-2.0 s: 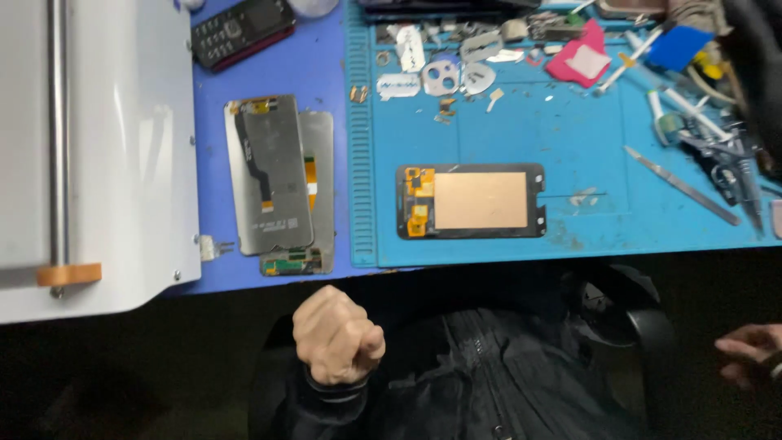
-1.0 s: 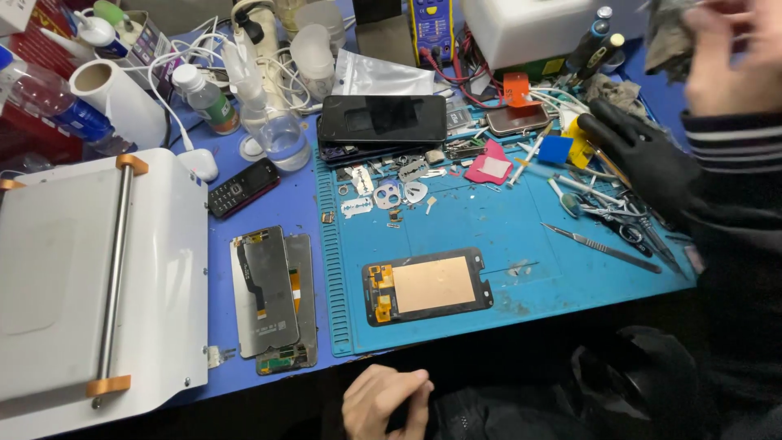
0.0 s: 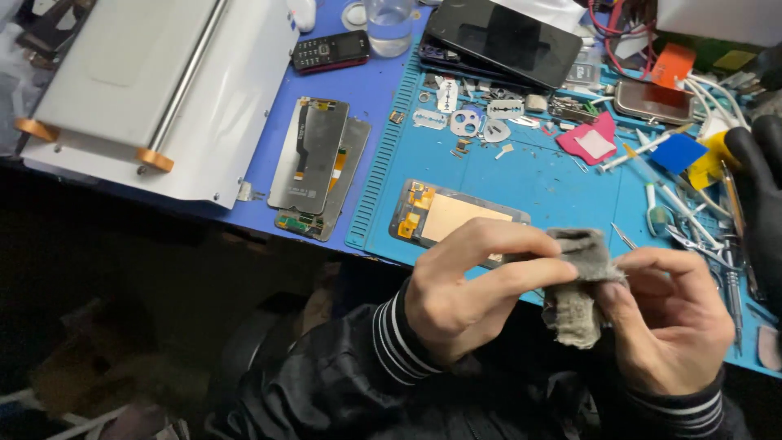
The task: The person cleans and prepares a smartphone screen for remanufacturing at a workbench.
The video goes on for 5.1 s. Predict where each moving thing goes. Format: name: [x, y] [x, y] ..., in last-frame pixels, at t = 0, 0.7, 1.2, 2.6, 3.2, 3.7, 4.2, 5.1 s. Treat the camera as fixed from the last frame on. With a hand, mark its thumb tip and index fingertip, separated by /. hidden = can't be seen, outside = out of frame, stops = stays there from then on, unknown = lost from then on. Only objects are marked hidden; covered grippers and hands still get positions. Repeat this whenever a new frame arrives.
gray cleaning cloth: [577, 284] [513, 342] [524, 325] [391, 298] [365, 291] [336, 266] [320, 270] [304, 289]
clear spray bottle: [390, 23] [390, 23] [390, 23] [390, 23] [463, 107] [431, 321] [414, 330] [380, 16]
left hand: [523, 272]/[565, 262] [513, 359]/[524, 330] [501, 331]/[497, 297] [392, 271]/[405, 277] [343, 262]/[355, 254] [302, 239]/[338, 251] [286, 246]/[329, 232] [272, 257]/[299, 245]
right hand: [606, 287]/[627, 264] [554, 384]/[563, 322] [559, 342]/[578, 326] outside [445, 75]/[422, 30] [402, 313]/[381, 256] [403, 301]/[398, 292] outside

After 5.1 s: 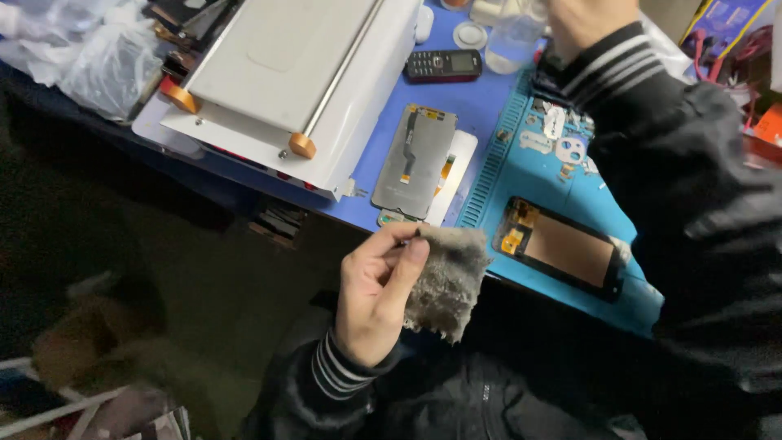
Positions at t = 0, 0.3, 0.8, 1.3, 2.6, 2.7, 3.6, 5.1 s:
gray cleaning cloth: [445, 281] [562, 288] [653, 409] [751, 320] [687, 268] [688, 258] [688, 273] [686, 236]
clear spray bottle: [517, 34] [550, 79] hidden hidden hidden hidden hidden hidden
left hand: [423, 244]/[441, 238] [550, 244]/[553, 235] [643, 370]/[660, 385] [626, 291]/[655, 248] [657, 288]/[664, 229] [660, 289]/[666, 228] [658, 289]/[666, 229] [659, 295]/[690, 206]
right hand: [558, 4]/[567, 8] [576, 301]/[565, 253] [699, 369]/[675, 376] [742, 316]/[755, 286] [687, 302]/[681, 258] [692, 288]/[689, 246] [688, 309]/[675, 260] [686, 279]/[685, 233]

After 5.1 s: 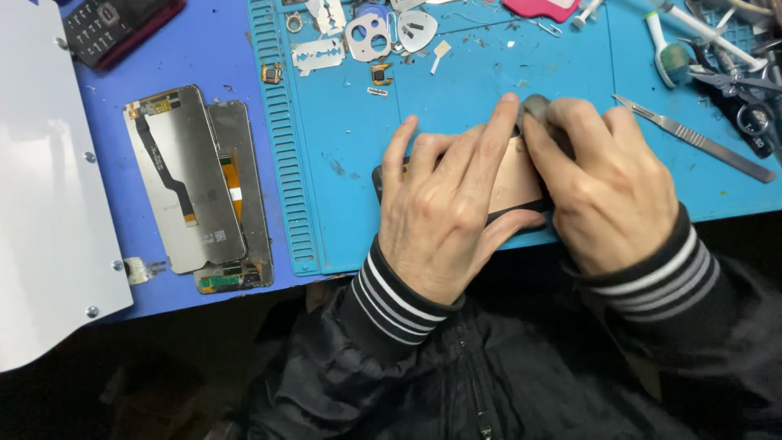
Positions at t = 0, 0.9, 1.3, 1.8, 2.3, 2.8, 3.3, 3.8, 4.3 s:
phone screen with copper-colored back: [467, 175] [467, 175] [467, 175] [467, 175] [467, 175] [467, 175] [479, 188] [478, 193] [479, 182]
gray cleaning cloth: [542, 120] [538, 134] [565, 201] [564, 181] [618, 191] [668, 220] [622, 147] [566, 143] [528, 152]
left hand: [538, 226]/[511, 99] [535, 230]/[502, 96] [541, 230]/[502, 97] [550, 235]/[512, 91] [559, 239]/[512, 95] [552, 245]/[522, 102] [563, 270]/[545, 198] [538, 240]/[548, 196] [540, 256]/[552, 217]
right hand: [565, 181]/[537, 119] [579, 216]/[530, 154] [593, 248]/[541, 195] [598, 258]/[542, 196] [635, 235]/[576, 162] [705, 268]/[637, 216] [600, 166]/[589, 126] [600, 185]/[531, 142] [580, 186]/[500, 159]

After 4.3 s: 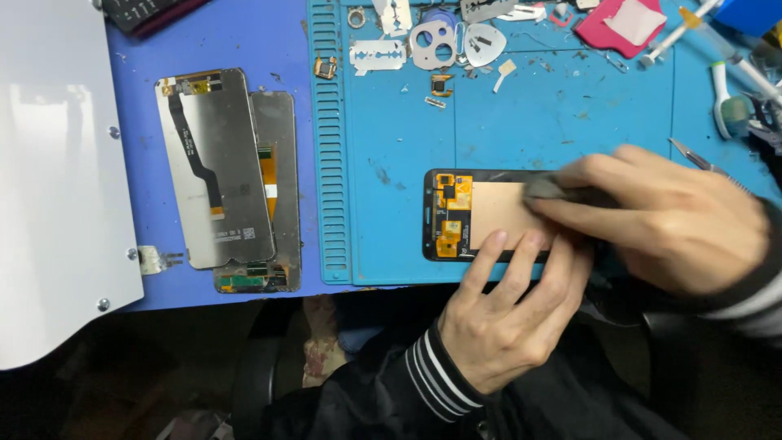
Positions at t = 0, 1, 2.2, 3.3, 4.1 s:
gray cleaning cloth: [552, 192] [662, 243] [147, 322] [227, 356] [550, 310]
left hand: [557, 297]/[574, 260] [591, 335]/[580, 268] [84, 355]/[90, 282] [189, 364]/[174, 299] [575, 287]/[559, 247]
right hand: [600, 232]/[525, 196] [737, 235]/[715, 213] outside/[259, 324] unknown

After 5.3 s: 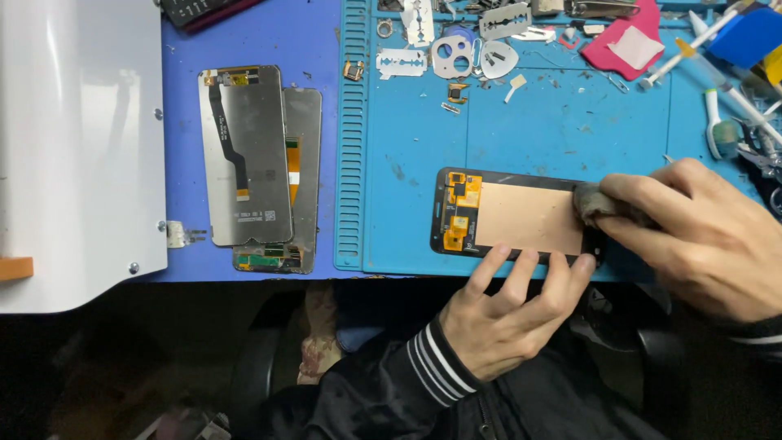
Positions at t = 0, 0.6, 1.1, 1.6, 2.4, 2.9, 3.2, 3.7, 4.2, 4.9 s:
gray cleaning cloth: [599, 204] [572, 196] [593, 208] [622, 207] [620, 177] [564, 173] [539, 170] [481, 165] [474, 170] [584, 208]
left hand: [556, 302]/[579, 261] [558, 301]/[582, 267] [560, 295]/[585, 264] [559, 290]/[587, 262] [560, 287]/[584, 260] [555, 293]/[580, 260] [556, 302]/[568, 274] [553, 311]/[563, 283] [554, 312]/[567, 281] [554, 305]/[577, 276]
right hand: [634, 242]/[588, 205] [590, 238]/[550, 194] [611, 242]/[570, 210] [652, 245]/[612, 212] [599, 194]/[598, 172] [564, 189]/[564, 168] [549, 189]/[545, 164] [501, 187]/[493, 156] [490, 188]/[473, 159] [606, 243]/[580, 215]

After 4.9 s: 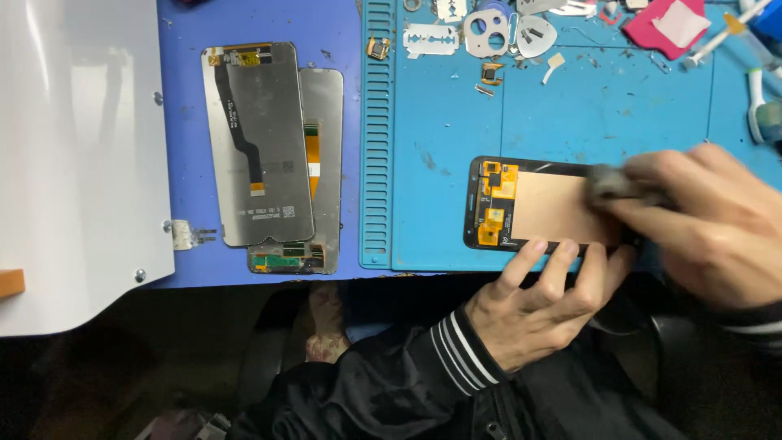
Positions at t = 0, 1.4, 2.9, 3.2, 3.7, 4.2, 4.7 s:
phone screen with copper-colored back: [553, 207] [586, 280] [539, 201] [517, 192] [542, 203] [524, 197] [525, 201]
gray cleaning cloth: [613, 187] [737, 200] [696, 243] [673, 241] [686, 249] [635, 253] [641, 197]
left hand: [585, 290]/[610, 259] [572, 360]/[592, 352] [563, 245]/[614, 149] [570, 250]/[666, 133] [570, 267]/[631, 134] [595, 265]/[620, 163] [592, 269]/[612, 177]
right hand: [637, 224]/[609, 195] [706, 215]/[733, 200] [696, 266]/[687, 245] [677, 281]/[666, 250] [692, 284]/[674, 252] [649, 295]/[636, 257] [652, 259]/[633, 216]

